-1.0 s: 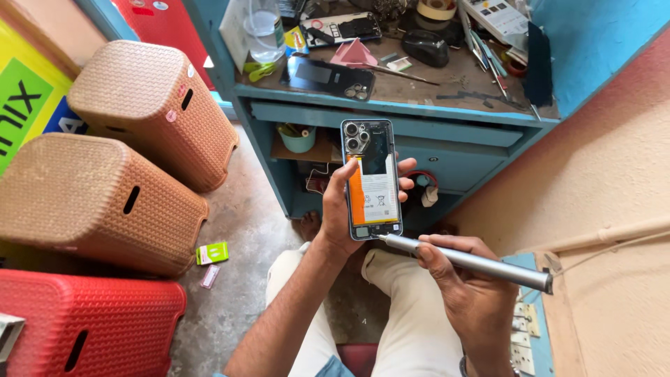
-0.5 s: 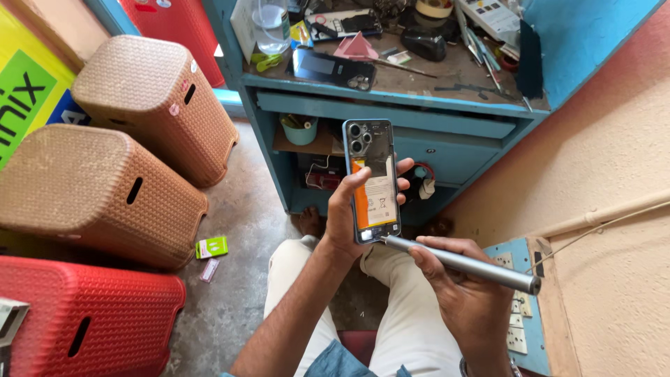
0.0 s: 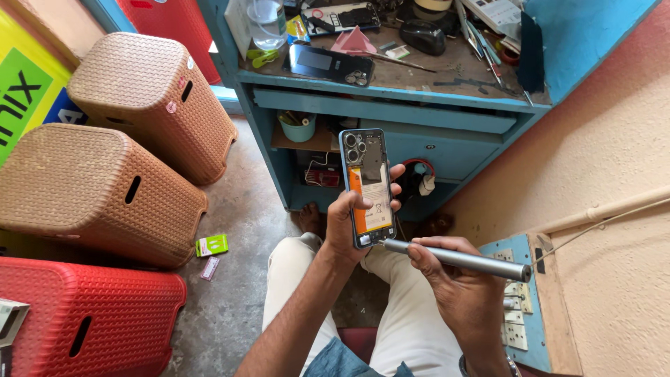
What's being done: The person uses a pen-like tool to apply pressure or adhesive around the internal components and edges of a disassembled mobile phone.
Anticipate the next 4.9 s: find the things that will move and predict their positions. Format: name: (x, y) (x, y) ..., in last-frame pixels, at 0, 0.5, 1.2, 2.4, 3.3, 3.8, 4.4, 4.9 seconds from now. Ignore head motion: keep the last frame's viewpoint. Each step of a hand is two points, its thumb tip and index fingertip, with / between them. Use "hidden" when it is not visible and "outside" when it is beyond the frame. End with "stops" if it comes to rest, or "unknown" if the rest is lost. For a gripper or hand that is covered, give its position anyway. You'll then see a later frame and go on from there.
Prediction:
opened phone with exposed battery: (367, 188) (367, 188) (365, 188) (446, 57) (341, 191) (351, 169) (355, 182) (361, 205)
silver pen-shaped electric screwdriver: (456, 260) (454, 257) (464, 252) (532, 28) (473, 16) (482, 50) stops
left hand: (365, 205)/(386, 162) (364, 205)/(384, 164) (363, 203)/(384, 163) (451, 62)/(460, 70) (336, 188)/(364, 174) (337, 155)/(370, 146) (350, 173)/(379, 162) (362, 196)/(389, 187)
right hand: (415, 252)/(419, 240) (415, 250)/(419, 239) (425, 244)/(430, 233) (498, 28)/(503, 33) (462, 49)/(487, 41) (452, 80)/(458, 85) (367, 244)/(371, 234) (375, 261)/(379, 253)

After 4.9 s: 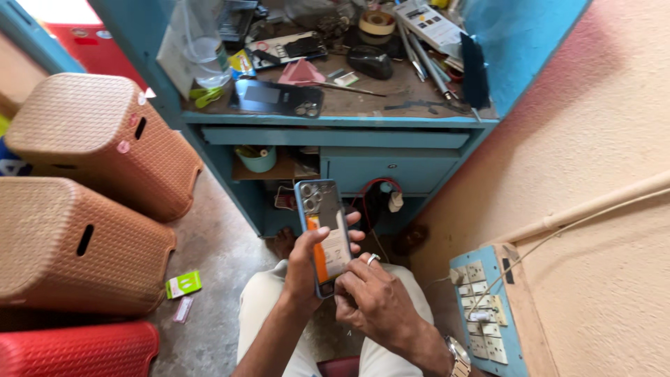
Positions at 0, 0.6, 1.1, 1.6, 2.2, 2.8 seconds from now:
opened phone with exposed battery: (323, 237) (307, 255) (291, 250) (309, 244) (374, 300) (388, 329)
long thin metal tool: (353, 90) (353, 90) (353, 90) (338, 98) (449, 263) (415, 297)
left hand: (322, 229)/(352, 214) (301, 246)/(330, 230) (286, 243)/(316, 228) (282, 221)/(328, 216) (377, 294)/(371, 270) (393, 325)/(385, 301)
right hand: (342, 294)/(344, 287) (435, 122)/(428, 143) (353, 175)/(354, 156) (369, 105)/(366, 102) (413, 275)/(404, 277) (406, 314)/(390, 306)

